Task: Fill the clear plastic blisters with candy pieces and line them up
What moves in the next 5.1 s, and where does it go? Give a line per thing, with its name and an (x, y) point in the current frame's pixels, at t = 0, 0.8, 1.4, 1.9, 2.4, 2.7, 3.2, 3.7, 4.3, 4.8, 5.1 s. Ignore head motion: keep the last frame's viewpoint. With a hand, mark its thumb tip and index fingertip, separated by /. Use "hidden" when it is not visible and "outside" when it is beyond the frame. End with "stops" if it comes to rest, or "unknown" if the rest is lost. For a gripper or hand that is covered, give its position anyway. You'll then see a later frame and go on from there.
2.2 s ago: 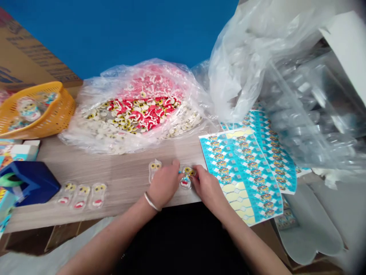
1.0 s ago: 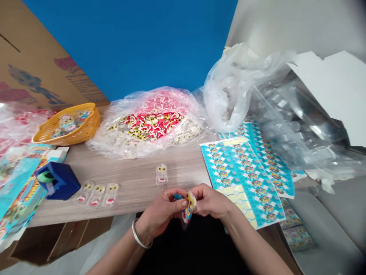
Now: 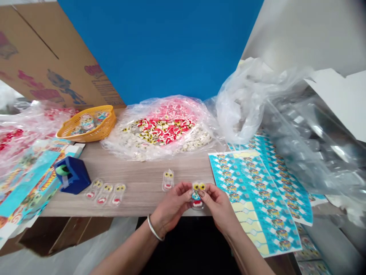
clear candy blister with blue label: (198, 196) (79, 124) hidden hidden hidden hidden hidden hidden hidden hidden hidden
clear blister with candy eyes and mouth: (168, 181) (167, 182) (195, 188) stops
blue and yellow sticker sheet: (252, 199) (252, 199) (247, 196) (246, 198) (249, 198) (247, 197) (242, 202) (247, 201) stops
blue cartoon sticker label: hidden hidden hidden hidden hidden (236, 189) (285, 196) (202, 191) (195, 195) (194, 187) (195, 188)
left hand: (196, 192)/(195, 190) (84, 117)/(77, 118) (217, 209)/(216, 204) (237, 212)/(230, 206) (235, 204)/(232, 199) (228, 205)/(228, 198) (237, 207)/(240, 208) (207, 198)/(205, 203) (191, 194)/(192, 192) (189, 181)/(189, 183) (189, 183)/(189, 184)
right hand: (200, 192)/(200, 196) (164, 191)/(165, 172) (221, 202)/(221, 187) (237, 204)/(234, 198) (234, 196)/(228, 196) (240, 186)/(237, 190) (286, 193)/(286, 192) (214, 212)/(208, 203) (202, 193)/(202, 195) (201, 186)/(203, 187) (202, 187)/(202, 183)

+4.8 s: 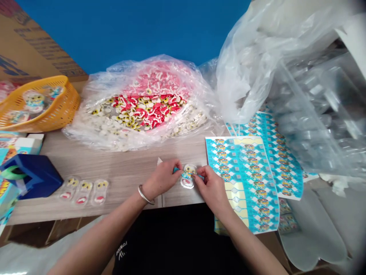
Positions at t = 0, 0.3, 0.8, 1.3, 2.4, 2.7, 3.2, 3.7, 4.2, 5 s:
clear blister with candy eyes and mouth: (188, 176) (189, 176) (174, 195) (163, 213) (191, 187) (198, 188) (182, 188) outside hidden hidden
clear blister with candy eyes and mouth: (100, 192) (100, 192) (100, 192) (100, 192) (100, 192) (100, 192) (100, 192) (100, 192) (97, 198) (188, 170)
clear blister with candy eyes and mouth: (83, 193) (83, 193) (83, 193) (83, 193) (83, 193) (83, 193) (83, 193) (83, 193) (83, 195) (175, 163)
blue cartoon sticker label: (187, 176) (188, 177) (171, 196) (160, 214) (188, 191) (196, 191) (180, 189) hidden hidden hidden
left hand: (181, 171)/(181, 172) (182, 172)/(182, 173) (165, 200)/(157, 208) (164, 215)/(164, 212) (196, 194)/(186, 184) (188, 190)/(184, 188) (177, 190)/(179, 191) outside (77, 200)/(80, 186) (177, 168)/(177, 155)
right hand: (195, 175)/(197, 175) (197, 176)/(197, 171) (183, 192)/(179, 183) (171, 210)/(170, 197) (200, 189)/(198, 188) (203, 190)/(202, 191) (181, 188)/(181, 188) (156, 188)/(157, 185) (96, 215)/(93, 191) (196, 182)/(199, 164)

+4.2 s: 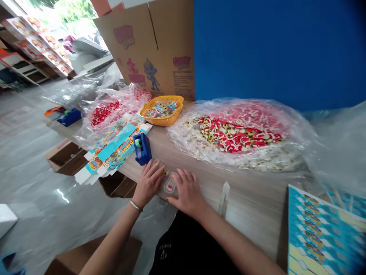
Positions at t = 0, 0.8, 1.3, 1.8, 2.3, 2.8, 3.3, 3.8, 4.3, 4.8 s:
clear blister with candy eyes and mouth: (171, 184) (263, 210) (268, 211) stops
clear blister with candy eyes and mouth: (163, 176) (249, 195) (252, 197) stops
blue and yellow sticker sheet: (329, 244) (329, 244) outside outside outside outside outside outside outside outside
left hand: (161, 178)/(166, 169) (253, 201)/(254, 188) outside/(316, 269) outside (331, 274)/(332, 274) (335, 274)/(326, 268) (333, 273)/(321, 266) (335, 270)/(320, 263) (330, 268)/(314, 261) (329, 267)/(312, 260)
right hand: (169, 198)/(173, 177) (275, 232)/(284, 213) outside/(353, 266) outside/(325, 267) (343, 274)/(330, 269) (339, 274)/(329, 264) (350, 268)/(335, 267) (342, 268)/(331, 269) (332, 264)/(325, 264) (332, 264)/(325, 265)

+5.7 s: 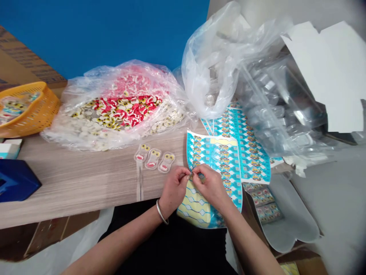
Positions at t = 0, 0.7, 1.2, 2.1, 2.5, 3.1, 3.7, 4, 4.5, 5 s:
blue and yellow sticker sheet: (212, 179) (212, 178) (212, 180) (210, 182) (207, 184) (206, 186) (206, 186) (206, 187) (207, 186) (210, 181)
left hand: (189, 176)/(190, 175) (189, 177)/(190, 176) (190, 176)/(187, 177) (190, 179)/(190, 178) (190, 177)/(189, 178) (189, 176)/(186, 178) (189, 175)/(187, 175) (188, 176)/(186, 175) (185, 176)/(181, 176) (185, 172)/(181, 171)
right hand: (195, 174)/(193, 177) (196, 174)/(194, 177) (197, 172)/(195, 169) (193, 177)/(190, 181) (192, 177)/(190, 177) (192, 173)/(190, 177) (191, 173)/(190, 176) (191, 172)/(191, 176) (195, 170)/(194, 171) (241, 181)/(246, 179)

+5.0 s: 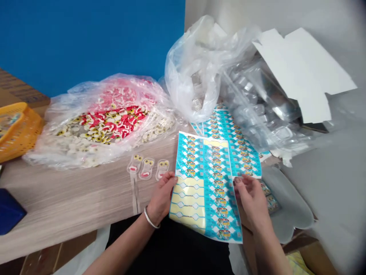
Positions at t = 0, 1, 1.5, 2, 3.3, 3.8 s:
blue and yellow sticker sheet: (205, 183) (223, 192) (255, 172) (290, 223) (216, 168) (215, 168)
left hand: (179, 178)/(176, 178) (178, 158)/(174, 156) (201, 128)/(199, 125) (209, 168)/(209, 153) (193, 191)/(189, 188) (196, 189)/(194, 188)
right hand: (234, 179)/(239, 176) (252, 176)/(248, 176) (301, 172)/(293, 167) (336, 153)/(317, 146) (193, 189)/(189, 185) (196, 182)/(192, 185)

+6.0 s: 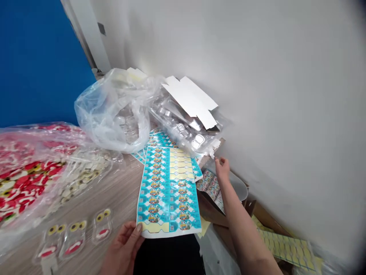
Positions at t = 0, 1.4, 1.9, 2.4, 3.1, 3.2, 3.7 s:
blue and yellow sticker sheet: (169, 188) hidden hidden (167, 193) (161, 191) stops
small white-backed sticker strip: (213, 156) (216, 149) (216, 147) (214, 146) hidden hidden hidden
right hand: (217, 155)/(216, 160) (180, 158)/(180, 159) (213, 150)/(214, 146) (212, 146)/(214, 145) (140, 230)/(136, 230) (140, 230)/(136, 231) (143, 228)/(139, 233)

